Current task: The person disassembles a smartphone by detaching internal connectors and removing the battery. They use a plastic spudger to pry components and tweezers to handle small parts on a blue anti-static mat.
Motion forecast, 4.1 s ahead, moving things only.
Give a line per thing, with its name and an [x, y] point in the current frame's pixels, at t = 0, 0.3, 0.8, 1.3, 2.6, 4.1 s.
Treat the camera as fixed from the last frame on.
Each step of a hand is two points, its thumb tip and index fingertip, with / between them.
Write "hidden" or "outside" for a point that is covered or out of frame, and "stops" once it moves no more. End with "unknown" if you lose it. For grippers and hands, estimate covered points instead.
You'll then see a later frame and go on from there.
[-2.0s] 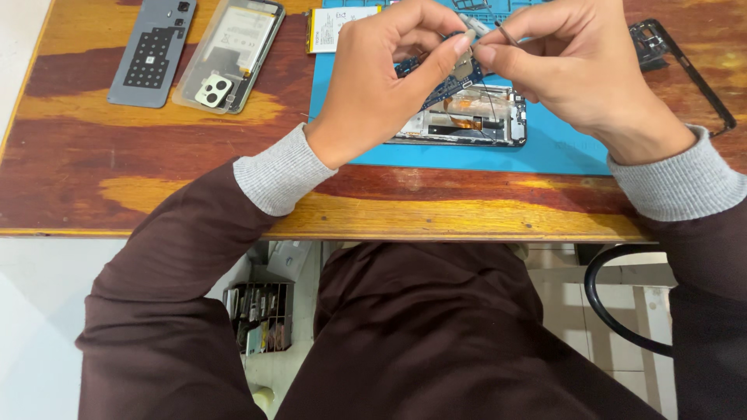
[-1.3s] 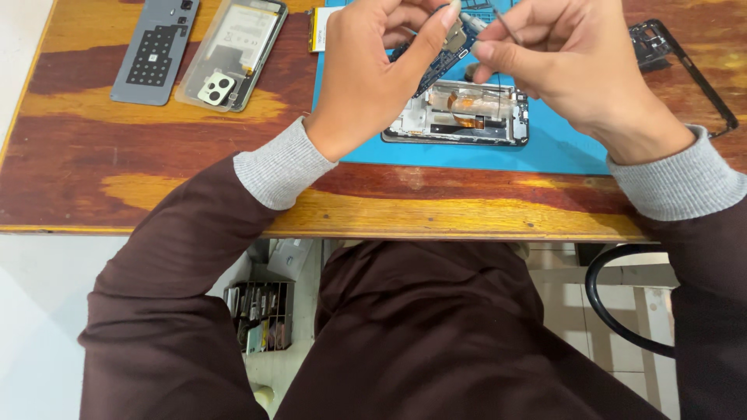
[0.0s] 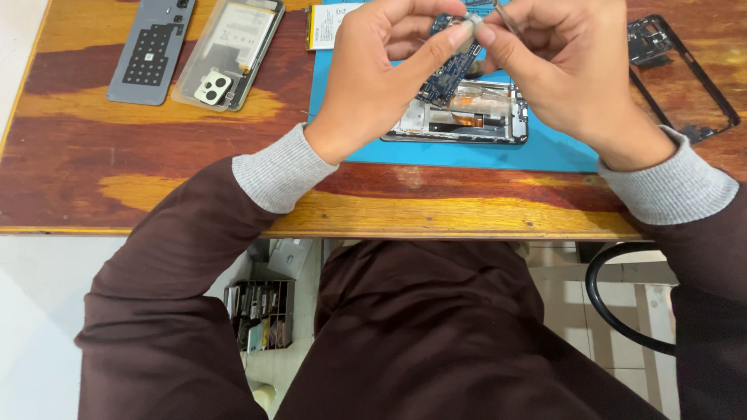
blue phone circuit board: [451, 61] [451, 60] [457, 65] [456, 63] [446, 75] [445, 52]
metal tweezers: [509, 22] [510, 26] [520, 20] [523, 16] [507, 39] [520, 32]
thin black antenna cable: [510, 100] [508, 101] [514, 97] [539, 105] [544, 121] hidden
left hand: [459, 37]/[458, 7] [457, 35]/[460, 18] [463, 46]/[473, 18] [464, 42]/[467, 19] [462, 35]/[464, 25] [451, 23]/outside
right hand: [485, 34]/[482, 32] [484, 39]/[482, 37] [494, 31]/[502, 43] [498, 28]/[500, 45] [482, 53]/[487, 60] [491, 44]/[499, 46]

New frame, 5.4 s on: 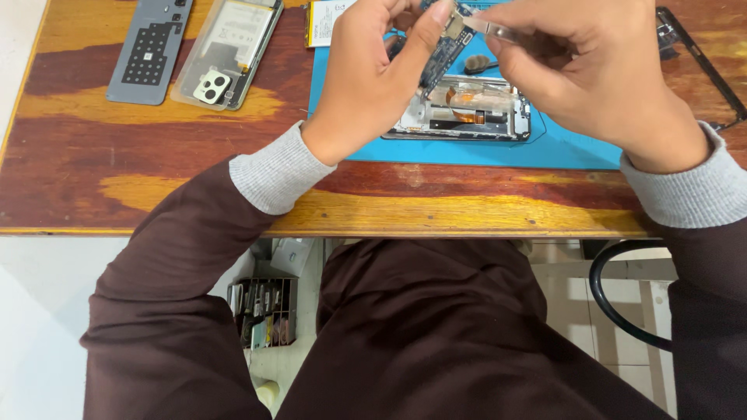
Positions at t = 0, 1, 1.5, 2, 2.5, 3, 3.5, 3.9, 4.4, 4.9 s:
blue phone circuit board: [439, 47] [440, 39] [456, 56] [456, 60] [457, 61] [461, 66] [450, 57] [451, 61] [452, 64] [450, 69]
metal tweezers: [525, 40] [534, 50] [561, 21] [549, 25] [543, 25] [543, 30] [533, 31] [539, 27] [538, 27] [523, 34]
thin black antenna cable: [542, 118] [516, 102] [505, 96] [506, 98] [507, 99] [507, 102] [500, 100] [498, 99] [499, 101] [500, 107]
left hand: [444, 16]/[452, 5] [444, 18]/[446, 5] [466, 38]/[457, 26] [465, 43]/[469, 9] [468, 41]/[478, 3] [474, 50]/outside [463, 33]/[458, 19] [460, 46]/[455, 25] [460, 49]/[468, 9] [465, 47]/[464, 6]
right hand: [498, 33]/[491, 22] [496, 54]/[492, 18] [496, 33]/[496, 29] [495, 37]/[491, 35] [493, 40]/[491, 35] [501, 51]/[502, 51] [485, 49]/[481, 31] [492, 41]/[486, 36] [489, 42]/[485, 42] [472, 49]/[474, 55]

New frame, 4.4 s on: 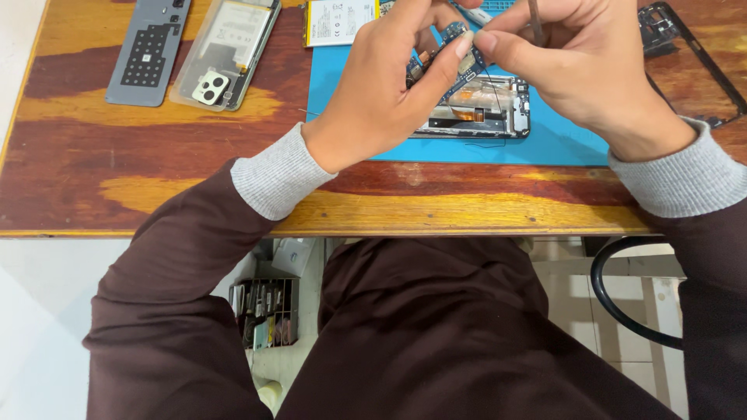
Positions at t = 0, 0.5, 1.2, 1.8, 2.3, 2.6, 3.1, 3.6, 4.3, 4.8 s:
blue phone circuit board: [451, 63] [449, 68] [434, 43] [430, 48] stops
metal tweezers: [536, 24] [522, 31] [518, 36] [502, 53] [511, 50] [511, 49] [518, 51] [513, 48] [512, 49] [507, 53]
thin black antenna cable: [498, 99] [499, 105] [511, 112] [508, 113] [507, 110] [503, 106] [507, 106] [505, 104] [506, 103] [511, 109]
left hand: [458, 48]/[465, 7] [463, 45]/[461, 5] [451, 19]/[444, 7] [450, 19]/[437, 17] [448, 20]/[442, 9] [451, 21]/[442, 12] [451, 21]/[445, 7] [458, 24]/[448, 14] [456, 24]/[445, 17] [454, 24]/[441, 19]
right hand: [487, 40]/[483, 40] [471, 47]/[472, 53] [476, 63]/[477, 30] [471, 50]/[474, 47] [473, 49]/[469, 45] [477, 49]/[474, 45] [478, 48]/[475, 43] [480, 48]/[479, 45] [477, 49]/[473, 47] [473, 48]/[472, 50]

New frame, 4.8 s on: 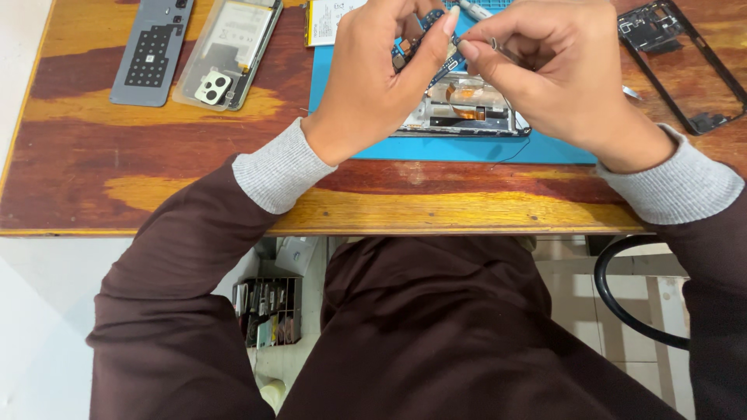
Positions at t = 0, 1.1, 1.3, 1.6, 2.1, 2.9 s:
blue phone circuit board: [433, 49] [436, 68] [435, 65] [435, 66] [438, 74] [436, 68]
thin black antenna cable: [511, 108] [514, 110] [512, 110] [514, 110] [482, 116] [478, 108]
left hand: [454, 23]/[440, 19] [439, 21]/[445, 39] [440, 22]/[448, 21] [439, 25]/[436, 27] [448, 41]/[451, 15] [433, 28]/[431, 26]
right hand: [473, 48]/[472, 49] [475, 58]/[475, 53] [476, 60]/[477, 61] [470, 61]/[475, 67] [470, 69]/[473, 72] [467, 60]/[464, 40]

